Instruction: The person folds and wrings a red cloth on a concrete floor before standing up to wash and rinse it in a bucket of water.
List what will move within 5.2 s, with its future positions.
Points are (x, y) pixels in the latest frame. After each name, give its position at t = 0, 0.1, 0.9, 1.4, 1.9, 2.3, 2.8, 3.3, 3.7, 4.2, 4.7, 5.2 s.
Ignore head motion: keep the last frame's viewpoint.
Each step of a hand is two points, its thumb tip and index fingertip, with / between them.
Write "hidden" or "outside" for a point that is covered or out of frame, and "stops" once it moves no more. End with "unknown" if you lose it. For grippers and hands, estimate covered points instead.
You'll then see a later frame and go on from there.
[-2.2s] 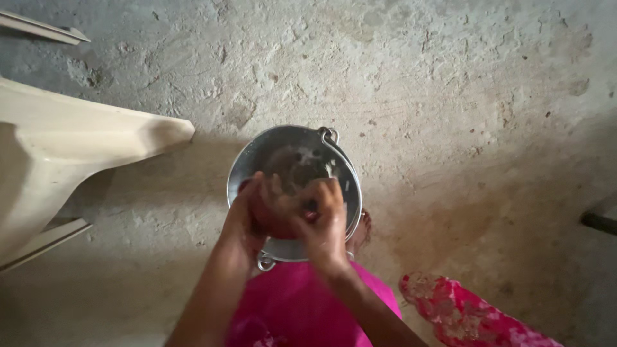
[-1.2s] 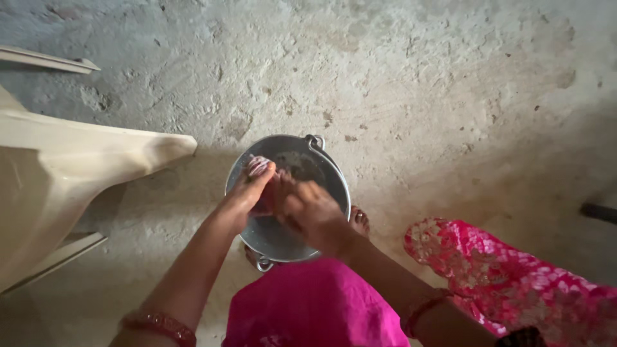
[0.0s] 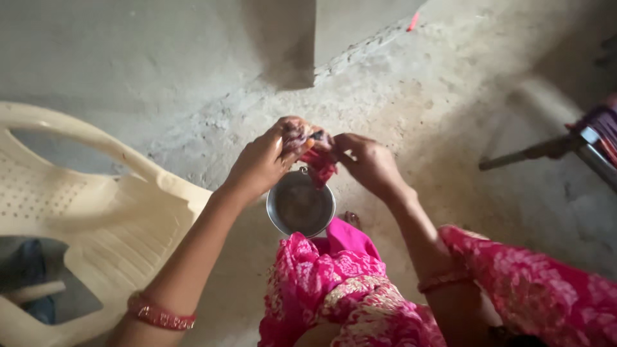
red patterned cloth: (314, 152) (327, 159) (577, 300) outside outside outside outside outside outside outside outside outside
left hand: (311, 145)/(300, 128) (323, 141)/(309, 123) outside outside outside outside outside outside outside outside outside outside
right hand: (335, 154)/(335, 145) (352, 155)/(354, 146) (607, 314)/(614, 312) outside outside outside outside outside outside outside outside outside

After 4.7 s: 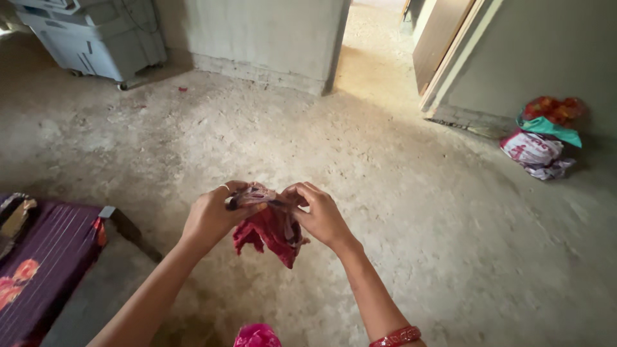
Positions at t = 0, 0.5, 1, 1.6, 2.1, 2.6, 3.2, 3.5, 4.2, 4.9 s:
red patterned cloth: (270, 224) (226, 166) (181, 127) (159, 66) (135, 49) (106, 30) (116, 13) (131, 11) outside outside
left hand: (260, 208)/(243, 187) (207, 132)/(198, 117) (157, 86)/(146, 77) (133, 28)/(123, 20) outside outside outside outside outside outside
right hand: (288, 208)/(284, 194) (233, 133)/(232, 125) (183, 84)/(181, 77) (161, 23)/(158, 19) (132, 0)/outside outside outside outside outside outside

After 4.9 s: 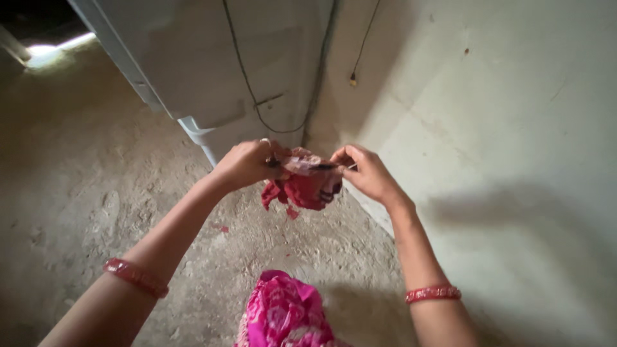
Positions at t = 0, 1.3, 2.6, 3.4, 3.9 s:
red patterned cloth: (307, 181) (319, 191) (339, 250) (339, 250) (318, 251)
left hand: (285, 176)/(285, 153) (317, 184)/(307, 166) (356, 208)/(332, 176) (332, 221)/(314, 205) (320, 246)/(312, 238)
right hand: (338, 169)/(335, 161) (355, 158)/(350, 154) (374, 198)/(361, 170) (331, 218)/(318, 206) (320, 243)/(309, 239)

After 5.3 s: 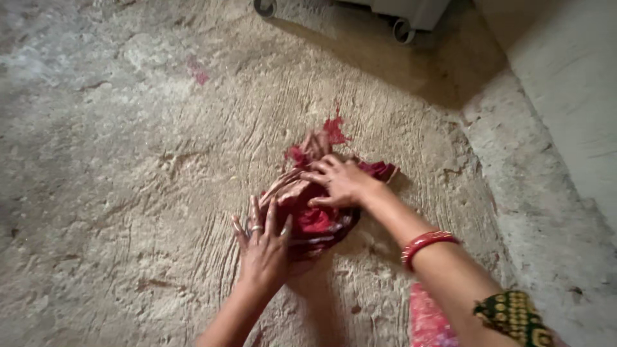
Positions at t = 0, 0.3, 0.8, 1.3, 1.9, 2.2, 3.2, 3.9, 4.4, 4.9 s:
red patterned cloth: (314, 204) (329, 202) (417, 256) (320, 239) (466, 278) (428, 275) (458, 303) (397, 266) (437, 294) (292, 255)
left hand: (302, 264)/(289, 212) (326, 251)/(311, 202) (372, 298)/(388, 280) (280, 269)/(290, 244) (435, 303)/(441, 283) (376, 295)/(398, 282) (409, 327)/(416, 317) (359, 289)/(369, 268) (386, 318)/(405, 305) (242, 283)/(253, 257)
right hand: (311, 204)/(299, 172) (356, 221)/(333, 185) (441, 283)/(419, 240) (352, 259)/(328, 228) (490, 311)/(488, 270) (443, 302)/(442, 269) (478, 333)/(474, 299) (434, 281)/(413, 262) (460, 320)/(453, 284) (325, 269)/(298, 248)

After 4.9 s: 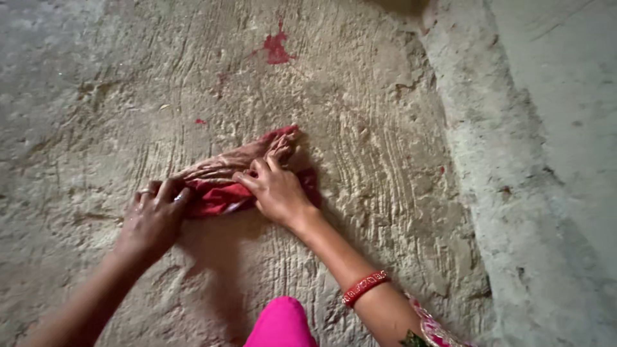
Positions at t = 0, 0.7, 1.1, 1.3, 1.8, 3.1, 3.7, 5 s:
red patterned cloth: (236, 181) (360, 204) (175, 169) (110, 179) (296, 193) (268, 205) (128, 213) (286, 231)
left hand: (183, 208)/(194, 183) (316, 217)/(325, 211) (133, 180)/(147, 164) (46, 201)/(59, 174) (258, 206)/(260, 193) (223, 236)/(234, 218) (88, 231)/(86, 209) (264, 252)/(259, 207)
right hand: (268, 192)/(239, 173) (390, 228)/(380, 191) (207, 190)/(191, 163) (139, 191)/(96, 177) (320, 204)/(309, 172) (304, 220)/(292, 181) (172, 223)/(143, 204) (310, 241)/(307, 210)

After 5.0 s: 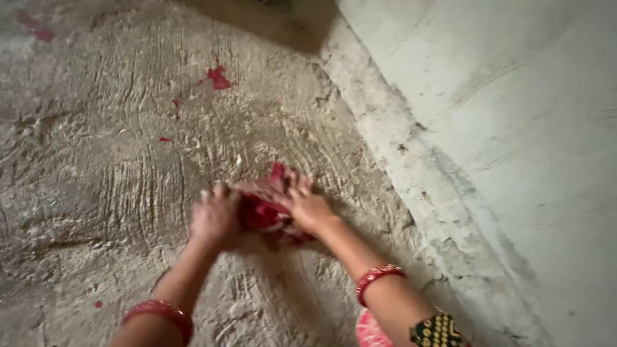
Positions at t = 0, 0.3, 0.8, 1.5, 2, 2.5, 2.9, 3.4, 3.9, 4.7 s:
red patterned cloth: (267, 207) (373, 245) (262, 241) (390, 248) (265, 222) (393, 248) (318, 244) (306, 243) (384, 255) (341, 226)
left hand: (253, 230)/(239, 194) (340, 280)/(341, 248) (228, 268)/(234, 250) (360, 254)/(370, 241) (228, 252)/(232, 225) (367, 259)/(372, 248) (287, 269)/(294, 250) (289, 273)/(283, 241) (355, 272)/(359, 257) (322, 249)/(312, 237)
right hand: (289, 208)/(280, 187) (373, 239)/(364, 213) (293, 252)/(279, 235) (410, 259)/(405, 237) (309, 219)/(273, 216) (418, 263)/(407, 237) (340, 259)/(335, 238) (357, 248)/(321, 228) (403, 269)/(398, 247) (370, 236)/(355, 219)

